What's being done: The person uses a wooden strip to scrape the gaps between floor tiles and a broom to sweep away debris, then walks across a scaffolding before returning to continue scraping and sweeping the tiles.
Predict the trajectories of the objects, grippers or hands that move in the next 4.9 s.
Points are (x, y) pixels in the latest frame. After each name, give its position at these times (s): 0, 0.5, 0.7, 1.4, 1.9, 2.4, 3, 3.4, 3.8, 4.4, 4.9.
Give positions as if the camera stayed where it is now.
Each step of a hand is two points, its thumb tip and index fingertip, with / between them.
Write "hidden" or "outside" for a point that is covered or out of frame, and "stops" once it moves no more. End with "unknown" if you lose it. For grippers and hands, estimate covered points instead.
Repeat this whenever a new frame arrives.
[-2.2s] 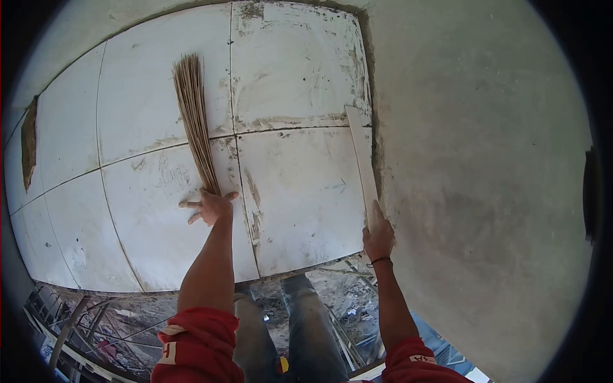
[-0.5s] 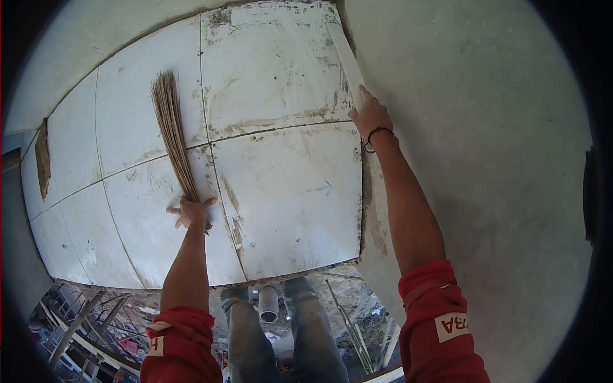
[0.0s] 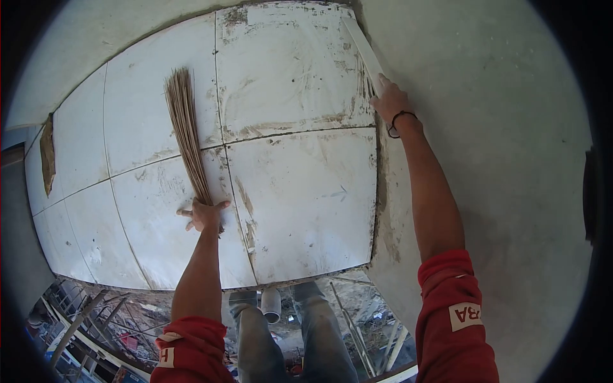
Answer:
flat pale wooden strip: (372, 67) (368, 54) (366, 50) (365, 48) (364, 46) (373, 110) (373, 88) (377, 179) (381, 166) (379, 163) (378, 172)
right hand: (374, 94)/(381, 71) (368, 82)/(375, 59) (364, 76)/(372, 55) (363, 74)/(370, 53) (363, 75)/(369, 54) (371, 151)/(381, 119) (372, 131)/(382, 102) (376, 229)/(389, 195) (379, 219)/(391, 185) (374, 218)/(388, 184) (375, 224)/(387, 190)

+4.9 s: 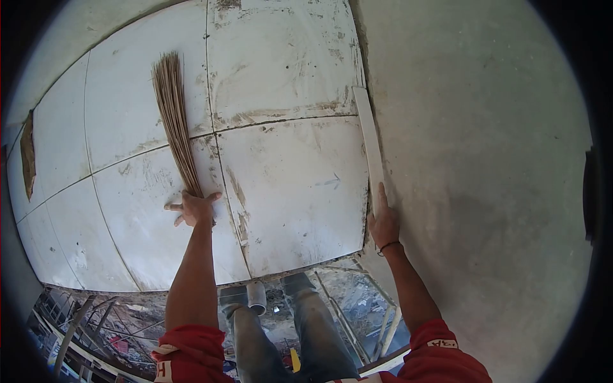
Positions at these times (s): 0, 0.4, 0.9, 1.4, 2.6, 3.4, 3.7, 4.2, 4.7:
flat pale wooden strip: (374, 160) (360, 77) (361, 93) (329, 51) (335, 42) (293, 34) (285, 34) (259, 38) (253, 34)
right hand: (370, 211)/(383, 178) (357, 123)/(369, 92) (361, 144)/(371, 110) (333, 94)/(340, 62) (340, 73)/(347, 43) (297, 69)/(301, 37) (288, 69)/(293, 37) (261, 70)/(271, 37) (254, 70)/(262, 39)

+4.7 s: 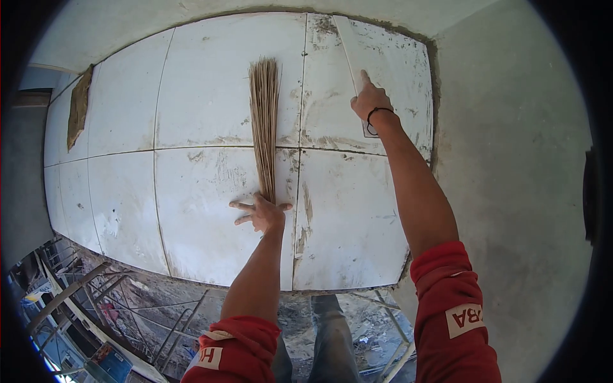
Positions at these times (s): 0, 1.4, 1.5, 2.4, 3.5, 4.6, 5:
straw hand broom: (264, 138) (264, 144) (264, 144) (246, 146) (246, 146) (170, 179) (156, 209)
flat pale wooden strip: (358, 69) (322, 211) (320, 229) (309, 259) (299, 213) (227, 207) (183, 223)
left hand: (289, 207)/(264, 199) (289, 207)/(263, 200) (287, 208)/(260, 200) (257, 209)/(234, 204) (257, 208)/(234, 203) (212, 215)/(202, 224) (202, 251)/(195, 253)
right hand: (354, 103)/(364, 76) (321, 260)/(330, 230) (321, 283)/(330, 255) (306, 308)/(316, 285) (300, 269)/(308, 241) (237, 255)/(249, 238) (199, 260)/(209, 238)

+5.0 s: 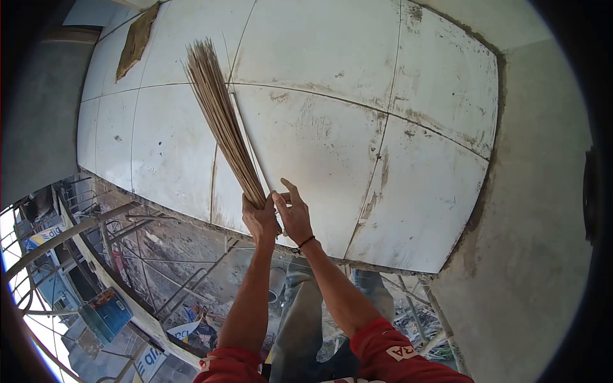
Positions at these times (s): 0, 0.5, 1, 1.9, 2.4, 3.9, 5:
straw hand broom: (228, 136) (330, 157) (374, 198) (335, 198) (396, 189) (429, 66) (466, 78)
flat pale wooden strip: (253, 160) (251, 165) (212, 168) (209, 162) stops
left hand: (273, 192)/(260, 194) (279, 206)/(268, 186) (241, 195)/(229, 176) (305, 185)/(275, 139) (305, 185)/(273, 139) (347, 157)/(308, 107) (345, 158)/(312, 107)
right hand: (268, 201)/(282, 180) (328, 205)/(346, 186) (361, 246)/(380, 232) (332, 252)/(352, 233) (365, 226)/(389, 217) (415, 79)/(430, 72) (458, 85)/(467, 84)

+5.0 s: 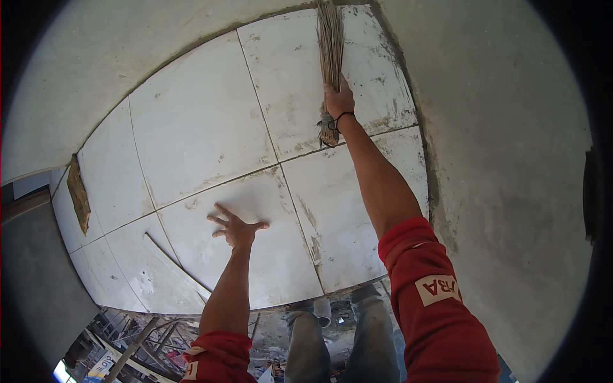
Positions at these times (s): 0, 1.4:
straw hand broom: (331, 69) (304, 173)
left hand: (266, 227)/(214, 204) (265, 227)/(228, 200)
right hand: (326, 86)/(338, 73) (297, 222)/(319, 203)

